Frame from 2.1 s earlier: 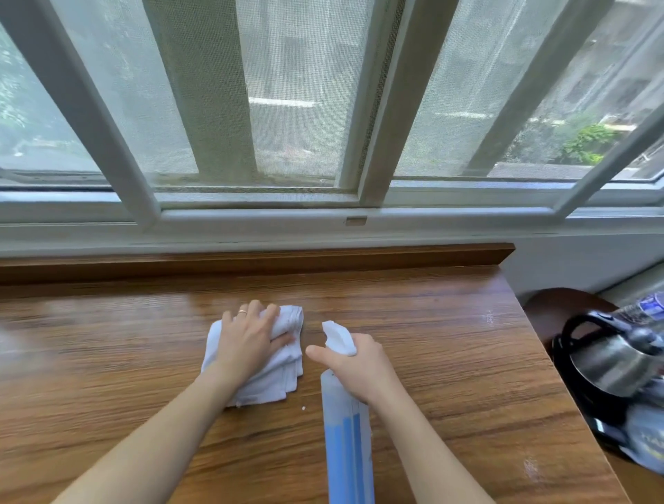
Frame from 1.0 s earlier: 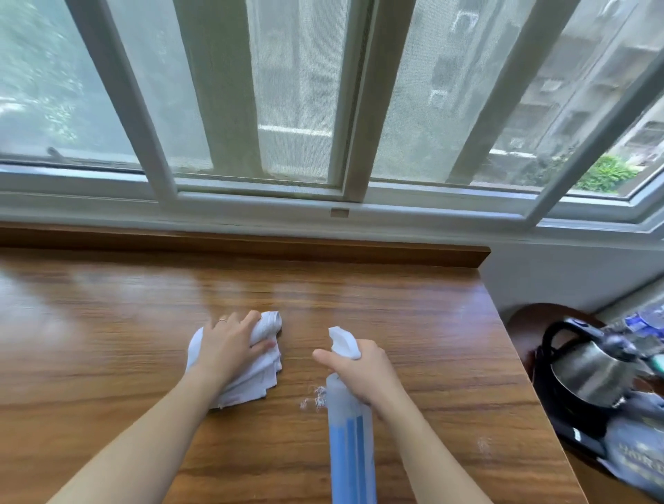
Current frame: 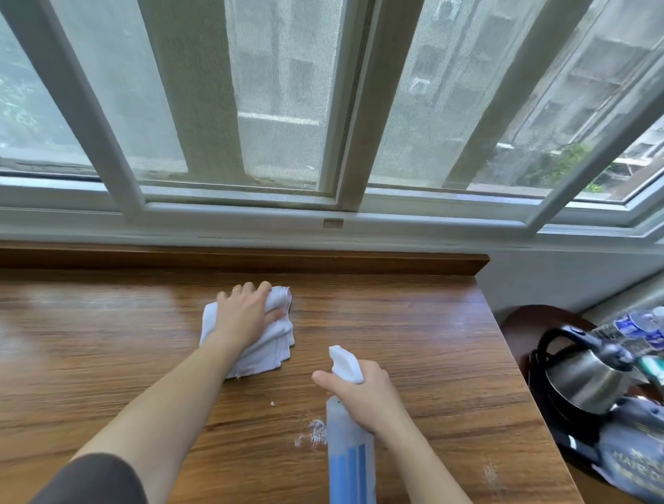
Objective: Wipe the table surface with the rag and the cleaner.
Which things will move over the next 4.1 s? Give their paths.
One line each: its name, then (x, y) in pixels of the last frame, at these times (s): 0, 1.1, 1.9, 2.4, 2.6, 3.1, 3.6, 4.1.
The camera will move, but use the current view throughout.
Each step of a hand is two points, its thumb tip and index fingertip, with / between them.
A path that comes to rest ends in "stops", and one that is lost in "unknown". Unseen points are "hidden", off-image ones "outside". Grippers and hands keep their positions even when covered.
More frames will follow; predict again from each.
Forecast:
folded white rag: (250, 333) (279, 309) (285, 344) (291, 329) (285, 366) (290, 317) (287, 363) (285, 349)
spray bottle of blue cleaner: (351, 442) (351, 397) (356, 402) (361, 408) (360, 410) (361, 429) (363, 493) outside
left hand: (283, 309)/(264, 293) (309, 292)/(288, 279) (319, 327)/(300, 312) (327, 318)/(310, 297) (320, 357)/(302, 337) (322, 297)/(306, 278) (326, 354)/(311, 326) (314, 331)/(297, 309)
right hand: (317, 372)/(334, 383) (323, 334)/(339, 348) (325, 340)/(345, 361) (331, 345)/(348, 361) (331, 347)/(342, 362) (325, 367)/(346, 376) (320, 422)/(349, 427) (319, 467)/(351, 472)

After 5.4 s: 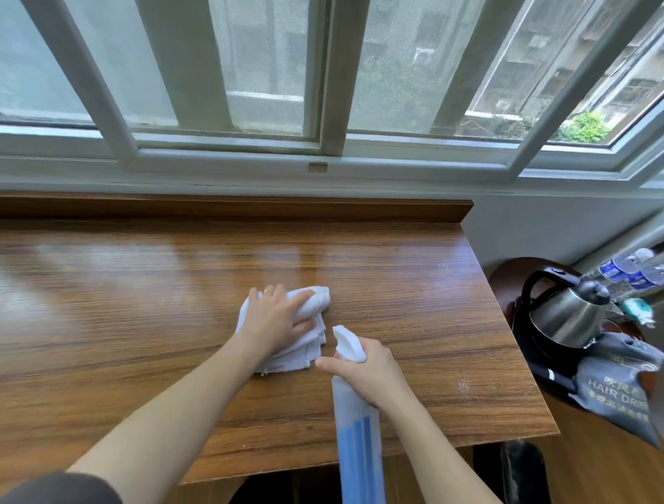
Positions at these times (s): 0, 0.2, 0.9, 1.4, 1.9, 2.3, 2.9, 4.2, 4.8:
folded white rag: (283, 330) (283, 350) (288, 343) (285, 413) (284, 371) (279, 444) (292, 390) (305, 418) (305, 404)
spray bottle of blue cleaner: (356, 420) (358, 420) (378, 444) (385, 472) (361, 478) (360, 490) (373, 496) (389, 483) (409, 475)
left hand: (311, 321)/(304, 302) (309, 342)/(301, 321) (318, 327)/(307, 306) (316, 395)/(302, 370) (313, 355)/(298, 339) (312, 430)/(306, 404) (326, 375)/(312, 347) (343, 406)/(323, 382) (339, 387)/(320, 360)
right hand: (317, 358)/(338, 367) (320, 359)/(340, 367) (335, 379)/(357, 385) (335, 411)/(356, 413) (322, 404)/(345, 415) (322, 412)/(343, 420) (337, 418)/(354, 425) (352, 408)/(370, 419) (372, 401)/(388, 411)

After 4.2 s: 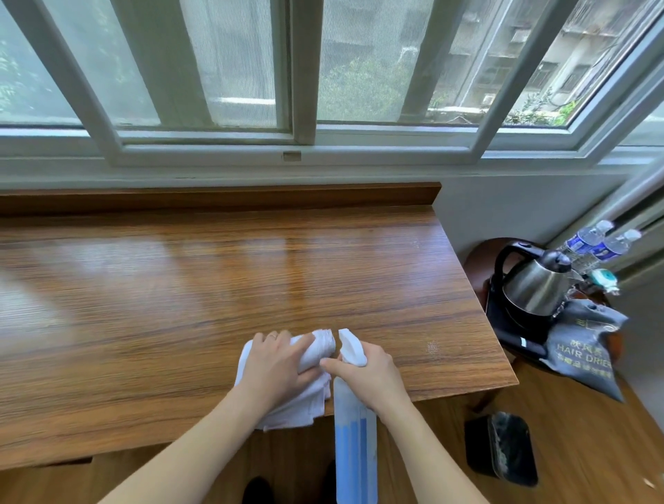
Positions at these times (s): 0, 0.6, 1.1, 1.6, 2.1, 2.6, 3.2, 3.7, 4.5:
folded white rag: (285, 379) (286, 367) (294, 340) (308, 403) (306, 373) (305, 419) (308, 391) (307, 395) (333, 370)
spray bottle of blue cleaner: (355, 420) (374, 413) (385, 405) (392, 400) (405, 418) (394, 455) (405, 457) (417, 460) (418, 420)
left hand: (320, 366)/(303, 348) (316, 351)/(298, 329) (322, 320)/(304, 305) (340, 403)/(322, 375) (338, 355)/(312, 336) (346, 426)/(318, 390) (347, 377)/(319, 343) (342, 382)/(315, 355) (370, 348)/(338, 330)
right hand: (323, 360)/(339, 369) (340, 353)/(356, 363) (348, 350)/(365, 358) (354, 347)/(371, 356) (361, 364)/(382, 370) (354, 391)/(371, 399) (359, 394)/(379, 403) (368, 401)/(393, 406) (380, 362)/(393, 369)

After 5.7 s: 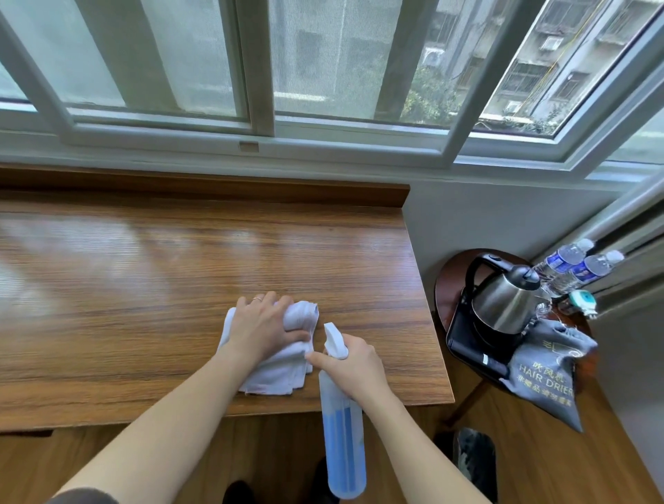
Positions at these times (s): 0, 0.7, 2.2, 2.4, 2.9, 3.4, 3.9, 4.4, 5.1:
folded white rag: (271, 348) (269, 391) (272, 319) (276, 296) (267, 341) (271, 293) (270, 308) (271, 318) (276, 290)
spray bottle of blue cleaner: (341, 410) (349, 390) (340, 331) (341, 329) (334, 321) (322, 311) (329, 295) (337, 289) (337, 277)
left hand: (312, 336)/(284, 310) (311, 380)/(283, 356) (310, 307)/(284, 291) (313, 283)/(290, 262) (305, 340)/(281, 317) (308, 282)/(285, 268) (308, 302)/(287, 288) (308, 312)/(284, 296) (311, 280)/(289, 267)
right hand: (308, 350)/(329, 361) (310, 336)/(334, 343) (310, 277)/(327, 288) (312, 278)/(336, 285) (303, 269)/(325, 277) (298, 260)/(313, 271) (303, 247)/(318, 257) (306, 241)/(325, 257) (309, 233)/(325, 246)

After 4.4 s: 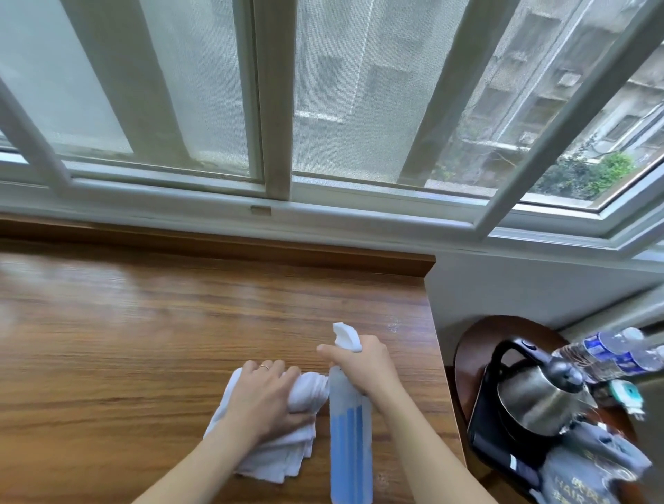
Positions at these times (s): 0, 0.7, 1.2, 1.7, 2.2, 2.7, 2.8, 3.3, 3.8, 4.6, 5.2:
folded white rag: (268, 424) (277, 384) (287, 345) (284, 360) (290, 322) (281, 367) (283, 357) (293, 309) (288, 344) (291, 344) (302, 299)
spray bottle of blue cleaner: (351, 414) (351, 398) (356, 381) (352, 374) (353, 370) (351, 365) (352, 364) (354, 363) (353, 358) (358, 353) (364, 362)
left hand: (312, 419)/(286, 392) (318, 375)/(294, 353) (327, 338)/(303, 314) (322, 354)/(298, 331) (329, 309)/(304, 288) (319, 360)/(296, 337) (323, 348)/(298, 329) (329, 298)/(304, 281) (325, 337)/(301, 317) (329, 336)/(308, 319) (334, 288)/(309, 274)
right hand: (317, 347)/(338, 363) (321, 335)/(339, 350) (330, 321)/(346, 335) (327, 312)/(340, 324) (327, 308)/(350, 323) (325, 303)/(344, 319) (327, 302)/(344, 320) (328, 309)/(347, 322) (326, 302)/(342, 315) (332, 298)/(340, 305) (338, 306)/(354, 326)

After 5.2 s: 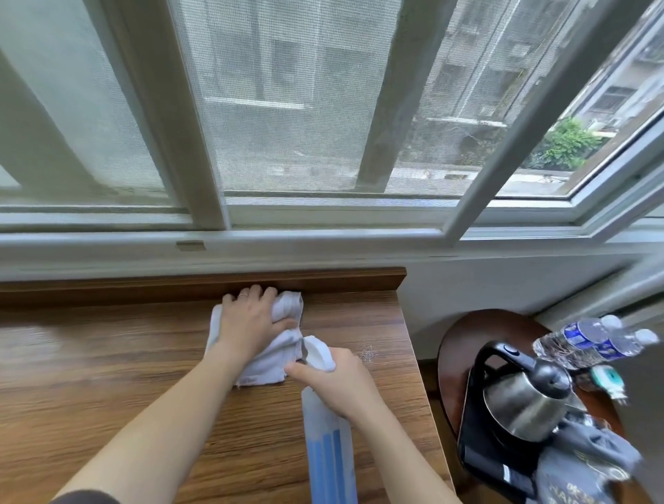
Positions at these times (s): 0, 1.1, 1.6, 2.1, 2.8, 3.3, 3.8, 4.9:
folded white rag: (257, 340) (254, 420) (254, 422) (262, 409) (279, 341) (283, 374) (289, 340) (302, 341)
spray bottle of blue cleaner: (328, 431) (387, 476) (400, 480) (397, 465) (404, 444) (401, 444) (418, 455) (439, 474)
left hand: (293, 322)/(263, 307) (300, 397)/(271, 375) (299, 397)/(270, 375) (304, 385)/(276, 364) (320, 329)/(292, 302) (322, 357)/(296, 336) (327, 323)/(303, 298) (340, 327)/(313, 310)
right hand: (290, 364)/(314, 381) (343, 397)/(360, 406) (352, 400)/(370, 406) (349, 393)/(371, 405) (358, 372)/(385, 387) (357, 374)/(379, 387) (373, 378)/(398, 395) (392, 399)/(416, 412)

